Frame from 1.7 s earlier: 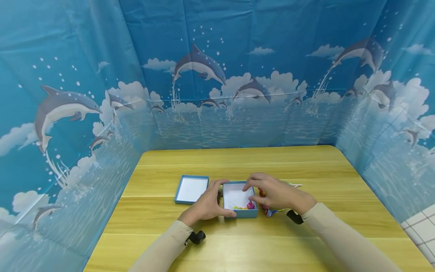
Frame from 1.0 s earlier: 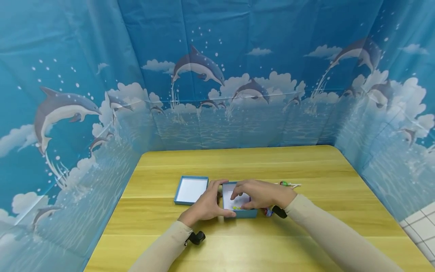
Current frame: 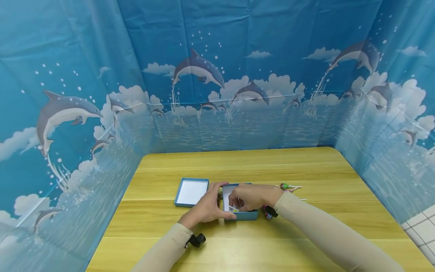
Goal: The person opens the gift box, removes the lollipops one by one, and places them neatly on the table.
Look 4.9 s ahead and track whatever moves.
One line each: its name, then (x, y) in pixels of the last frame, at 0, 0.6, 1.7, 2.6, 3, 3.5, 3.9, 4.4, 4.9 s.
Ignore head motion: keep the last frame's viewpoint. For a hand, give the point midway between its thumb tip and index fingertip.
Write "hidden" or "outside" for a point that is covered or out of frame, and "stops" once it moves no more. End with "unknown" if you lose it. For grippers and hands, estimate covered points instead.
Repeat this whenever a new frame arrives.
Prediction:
yellow lollipop: (235, 209) (236, 210) (239, 205) (238, 198) (239, 198) (244, 194) (249, 193) (257, 191) (266, 190)
right hand: (242, 210) (244, 211) (242, 201) (245, 196) (245, 194) (251, 192) (255, 191) (262, 193) (270, 191)

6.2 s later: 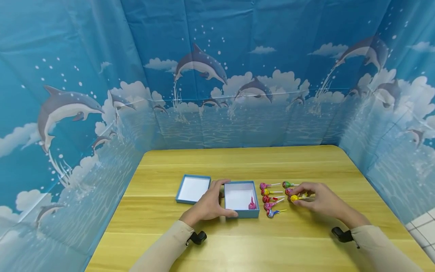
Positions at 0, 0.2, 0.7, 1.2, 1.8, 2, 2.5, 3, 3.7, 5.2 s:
right hand: (298, 198) (299, 201) (299, 205) (299, 205) (299, 205) (299, 206) (298, 204) (291, 200) (262, 193) (251, 208)

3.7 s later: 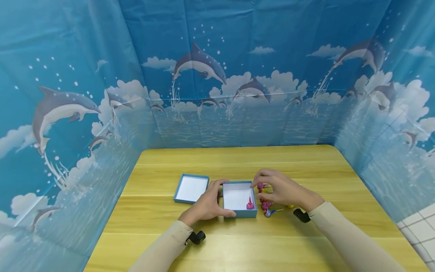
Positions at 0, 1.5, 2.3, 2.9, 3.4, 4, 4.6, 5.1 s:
pink lollipop: (250, 204) hidden (241, 201) (240, 192) (242, 194) (245, 197) (258, 198) (267, 204)
right hand: (260, 193) (248, 208) (242, 205) (238, 201) (243, 200) (248, 200) (260, 201) (270, 205)

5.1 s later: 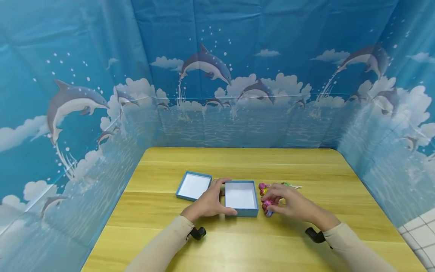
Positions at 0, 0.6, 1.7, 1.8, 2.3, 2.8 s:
pink lollipop: (268, 203) (289, 209) (295, 213) stops
right hand: (272, 205) (292, 212) (299, 214) stops

